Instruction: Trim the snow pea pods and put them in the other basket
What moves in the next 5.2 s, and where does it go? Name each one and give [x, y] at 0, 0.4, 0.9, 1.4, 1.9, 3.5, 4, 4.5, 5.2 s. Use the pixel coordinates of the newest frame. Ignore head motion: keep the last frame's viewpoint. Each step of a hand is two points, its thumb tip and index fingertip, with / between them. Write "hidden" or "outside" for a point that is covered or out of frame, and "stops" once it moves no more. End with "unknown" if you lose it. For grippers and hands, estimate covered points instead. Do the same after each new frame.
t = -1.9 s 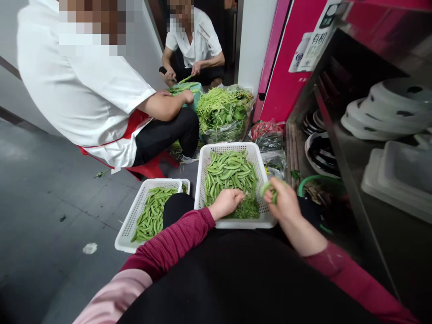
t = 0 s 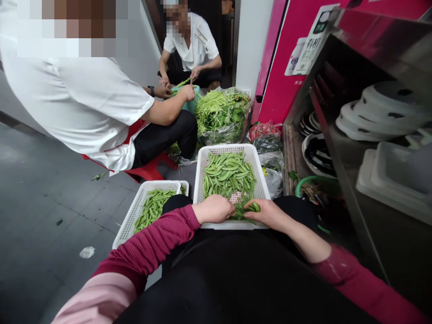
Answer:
handful of green snow pea pods: [253, 207] [279, 190] [254, 207] [249, 207] [250, 209] [275, 191] [245, 198] [248, 205] [254, 216]
left hand: [237, 215]/[230, 218] [234, 212]/[236, 214] [223, 207]/[221, 207] [238, 201]/[237, 206] [238, 215]/[236, 217] [228, 201]/[227, 203] [237, 205]/[237, 207] [238, 211]/[240, 215] [248, 220]/[244, 224]
right hand: [245, 217]/[247, 214] [270, 184]/[270, 185] [243, 203]/[246, 202] [240, 198]/[242, 201] [240, 205]/[244, 207] [272, 178]/[275, 178] [237, 197]/[241, 195] [240, 203]/[243, 204] [249, 223]/[248, 222]

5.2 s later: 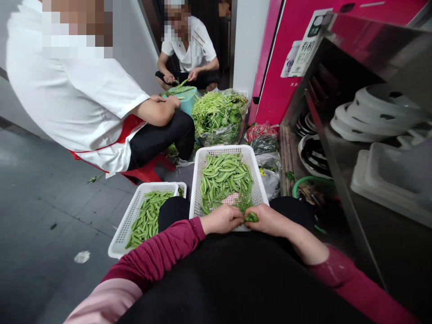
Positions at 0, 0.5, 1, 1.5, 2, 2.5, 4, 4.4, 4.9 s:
handful of green snow pea pods: [251, 217] [271, 197] [257, 201] [248, 209] [251, 212] [256, 220] [245, 200] [251, 205] [260, 201]
left hand: [246, 221]/[242, 225] [226, 200]/[227, 201] [232, 196]/[230, 196] [236, 195]/[233, 203] [236, 216]/[235, 219] [227, 206]/[237, 194] [234, 195]/[234, 198] [233, 204]/[230, 205] [240, 211]/[240, 213]
right hand: [247, 224]/[246, 223] [265, 187]/[268, 186] [248, 198]/[248, 195] [239, 202]/[240, 203] [241, 204]/[246, 204] [247, 218]/[248, 215] [240, 203]/[239, 196] [243, 202]/[241, 199] [252, 199]/[253, 194]

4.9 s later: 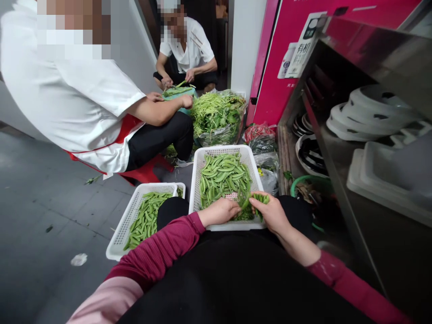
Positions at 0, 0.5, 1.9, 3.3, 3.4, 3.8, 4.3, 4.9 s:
handful of green snow pea pods: [259, 200] [249, 207] [248, 198] [250, 196] [247, 202] [261, 193] [268, 200] [251, 197]
left hand: [239, 210]/[240, 213] [234, 203]/[235, 211] [236, 199]/[238, 196] [240, 205]/[235, 210] [241, 205]/[235, 210] [230, 204]/[227, 208] [228, 203]/[224, 204] [237, 199]/[240, 198]
right hand: [251, 199]/[252, 193] [240, 205]/[240, 204] [243, 199]/[239, 196] [244, 205]/[241, 202] [245, 210]/[242, 207] [259, 182]/[260, 183] [260, 193]/[260, 187] [245, 199]/[244, 195]

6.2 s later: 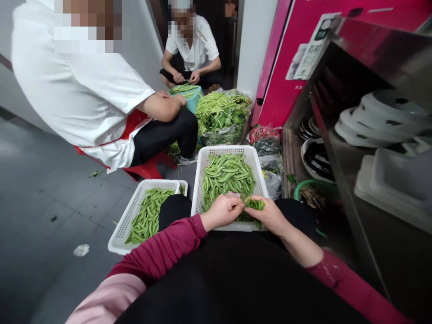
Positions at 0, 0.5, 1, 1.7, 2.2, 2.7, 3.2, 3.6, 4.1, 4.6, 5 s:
handful of green snow pea pods: [254, 204] [234, 187] hidden hidden hidden hidden hidden hidden hidden hidden hidden
small bunch of green snow pea pods: hidden hidden hidden hidden hidden [231, 203] [238, 207] [260, 195] [247, 195] [253, 190] [277, 200]
left hand: [243, 206]/[239, 215] [231, 222]/[232, 217] unknown
right hand: [246, 207]/[244, 204] [230, 181]/[228, 177] unknown

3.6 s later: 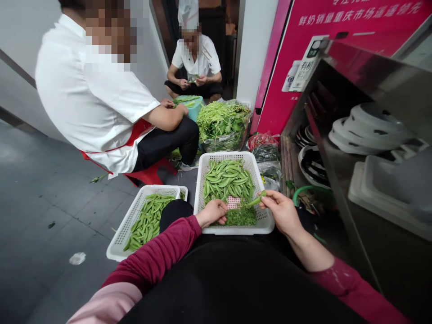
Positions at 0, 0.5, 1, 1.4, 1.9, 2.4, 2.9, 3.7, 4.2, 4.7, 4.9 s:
small bunch of green snow pea pods: [259, 198] [246, 198] [252, 194] [275, 204] [242, 202] [243, 206] [263, 201] [291, 186] [227, 213] [238, 200] [238, 201]
left hand: [228, 213]/[230, 208] [243, 204]/[239, 208] [240, 200]/[244, 205] [222, 205]/[222, 207] [238, 206]/[237, 201] [236, 203]/[237, 204] [235, 209]/[239, 201] [228, 210]/[235, 207] [225, 206]/[224, 206] [233, 197]/[232, 196] [232, 197]/[233, 199]
right hand: [260, 196]/[258, 194] [248, 206]/[244, 201] [258, 185]/[258, 187] [274, 186]/[273, 188] [241, 200]/[239, 199] [242, 205]/[238, 204] [256, 200]/[254, 199] [289, 177]/[289, 176] [231, 221]/[226, 218] [235, 202]/[234, 198] [234, 200]/[233, 199]

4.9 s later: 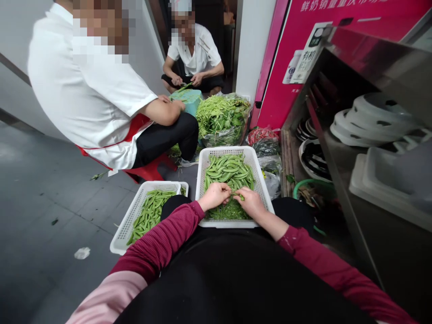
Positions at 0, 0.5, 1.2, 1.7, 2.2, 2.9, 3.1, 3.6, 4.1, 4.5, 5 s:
small bunch of green snow pea pods: [238, 196] [238, 196] [254, 189] [253, 191] [273, 192] [257, 191] [265, 187] [249, 194] [267, 196] [249, 208] [247, 202]
left hand: [232, 192]/[232, 194] [233, 192]/[233, 194] [234, 197]/[233, 200] [236, 203]/[238, 208] [229, 202]/[228, 203] [238, 201]/[239, 203] [241, 208]/[244, 201] [240, 192]/[239, 197] [222, 196]/[224, 197] [229, 201]/[229, 198] [240, 196]/[240, 201]
right hand: [234, 195]/[233, 194] [235, 194]/[233, 194] [247, 190]/[244, 183] [257, 181]/[257, 185] [263, 184]/[267, 187] [247, 188]/[249, 191] [255, 186]/[257, 188] [244, 194]/[243, 194] [264, 186]/[264, 183] [240, 198]/[242, 203] [245, 199]/[241, 199]

